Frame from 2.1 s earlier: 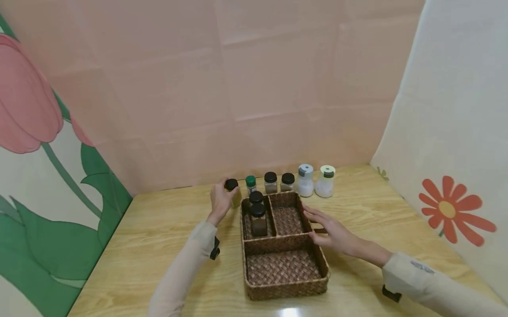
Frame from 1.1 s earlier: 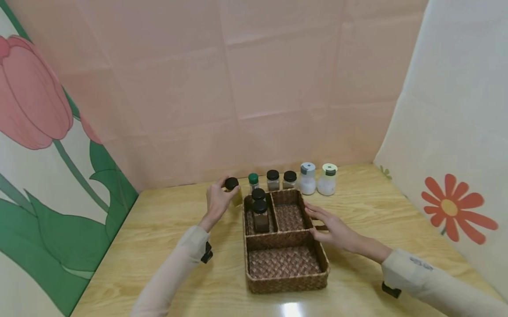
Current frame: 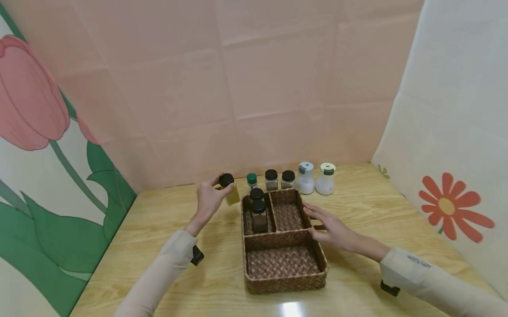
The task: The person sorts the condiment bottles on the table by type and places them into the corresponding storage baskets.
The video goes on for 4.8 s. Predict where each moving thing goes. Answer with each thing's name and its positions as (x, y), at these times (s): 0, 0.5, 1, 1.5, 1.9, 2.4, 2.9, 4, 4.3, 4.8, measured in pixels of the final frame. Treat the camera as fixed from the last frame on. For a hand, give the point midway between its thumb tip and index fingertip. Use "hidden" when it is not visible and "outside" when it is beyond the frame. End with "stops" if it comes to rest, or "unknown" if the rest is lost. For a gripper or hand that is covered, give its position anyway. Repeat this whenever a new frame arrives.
black-lidded jar of yellow spice: (229, 189) (230, 189) (233, 192) (234, 194) (236, 199) (244, 205) (250, 211) (259, 218) (259, 221) (261, 222)
left hand: (244, 177) (243, 176) (246, 179) (248, 182) (251, 186) (258, 191) (263, 197) (274, 207) (274, 210) (276, 213)

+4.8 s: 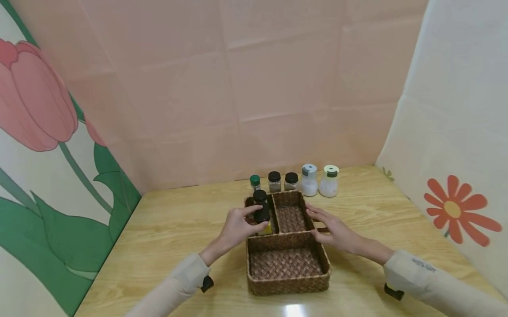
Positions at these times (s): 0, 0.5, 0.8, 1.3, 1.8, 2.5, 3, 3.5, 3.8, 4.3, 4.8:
left hand: (279, 214) (279, 217) (279, 219) (280, 221) (279, 221) (276, 219) (271, 216) (264, 215) (261, 216) (259, 219) (260, 222)

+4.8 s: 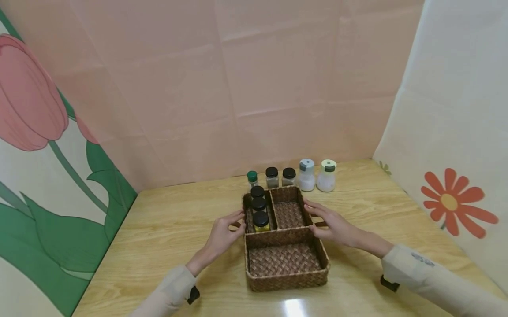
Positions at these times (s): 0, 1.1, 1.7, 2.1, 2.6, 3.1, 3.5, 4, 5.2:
right hand: (321, 216) (321, 215) (320, 216) (318, 214) (318, 208) (324, 184) (331, 170) (336, 166) (341, 166)

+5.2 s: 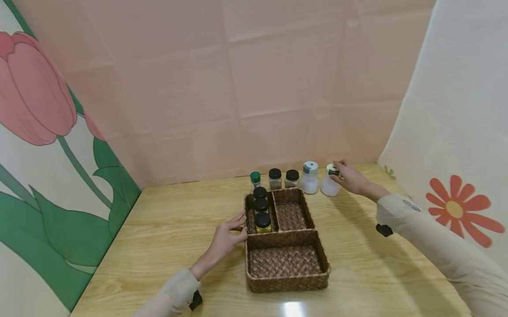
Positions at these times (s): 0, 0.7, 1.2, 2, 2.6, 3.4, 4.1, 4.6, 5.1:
white shaker with pale yellow-green lid: (331, 180) (332, 183) (332, 183) (330, 182) (323, 179) (304, 181) (291, 193) (290, 199) (290, 202)
right hand: (344, 169) (344, 171) (342, 173) (341, 171) (334, 167) (317, 169) (300, 180) (299, 189) (299, 190)

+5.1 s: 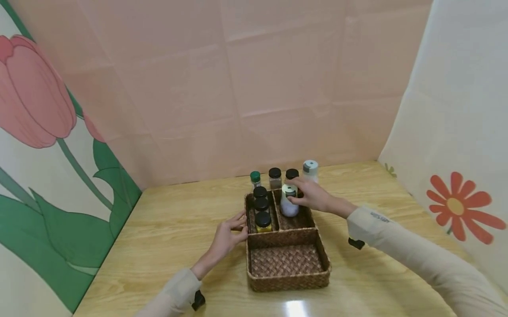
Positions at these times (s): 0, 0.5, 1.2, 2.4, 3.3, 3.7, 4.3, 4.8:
right hand: (299, 189) (299, 190) (299, 190) (300, 190) (304, 187) (305, 185) (310, 177) (315, 171)

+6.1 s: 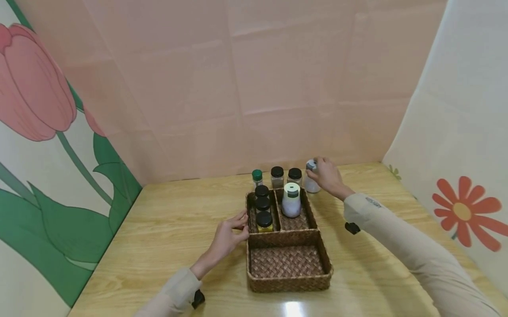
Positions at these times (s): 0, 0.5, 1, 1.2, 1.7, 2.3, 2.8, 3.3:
white shaker with light blue lid: (312, 177) (313, 177) (313, 177) (313, 177) (314, 178) (317, 179) (321, 178) (323, 178)

